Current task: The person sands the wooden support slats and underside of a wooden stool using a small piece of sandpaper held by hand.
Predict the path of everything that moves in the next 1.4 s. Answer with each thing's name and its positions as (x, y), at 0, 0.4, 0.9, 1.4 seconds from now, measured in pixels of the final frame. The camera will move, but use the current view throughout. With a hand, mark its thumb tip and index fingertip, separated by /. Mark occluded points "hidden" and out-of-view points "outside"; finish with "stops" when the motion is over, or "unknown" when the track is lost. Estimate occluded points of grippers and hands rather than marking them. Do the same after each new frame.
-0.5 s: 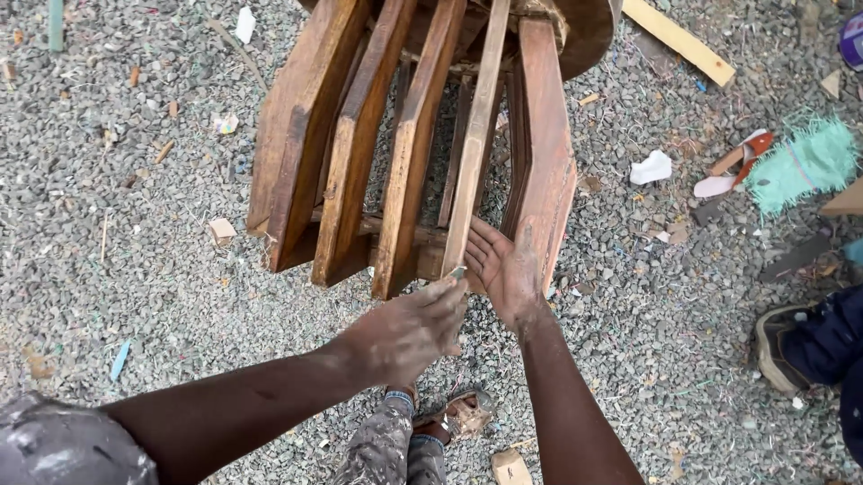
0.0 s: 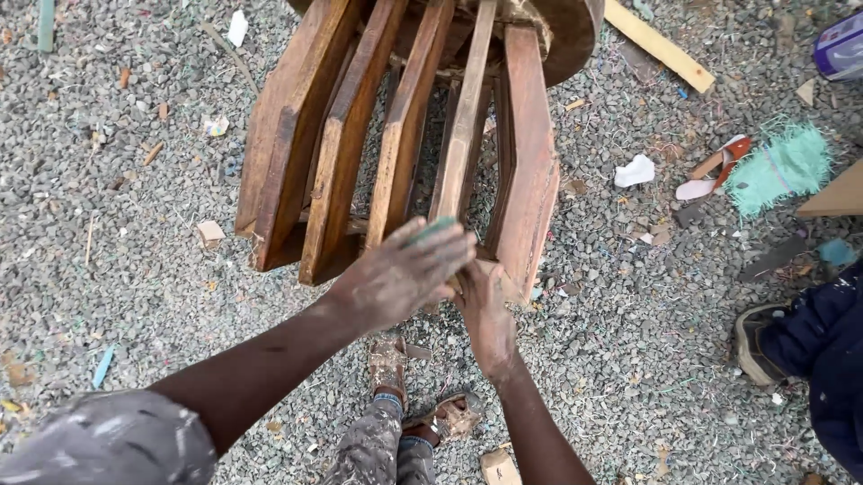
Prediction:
small green sandpaper piece: (431, 232) (406, 358) (419, 337) (450, 248)
left hand: (456, 290)/(472, 243) (432, 402)/(417, 343) (414, 306)/(406, 290) (435, 243)/(427, 245)
right hand: (506, 256)/(459, 233) (450, 304)/(436, 304) (435, 295)/(438, 304) (470, 251)/(459, 242)

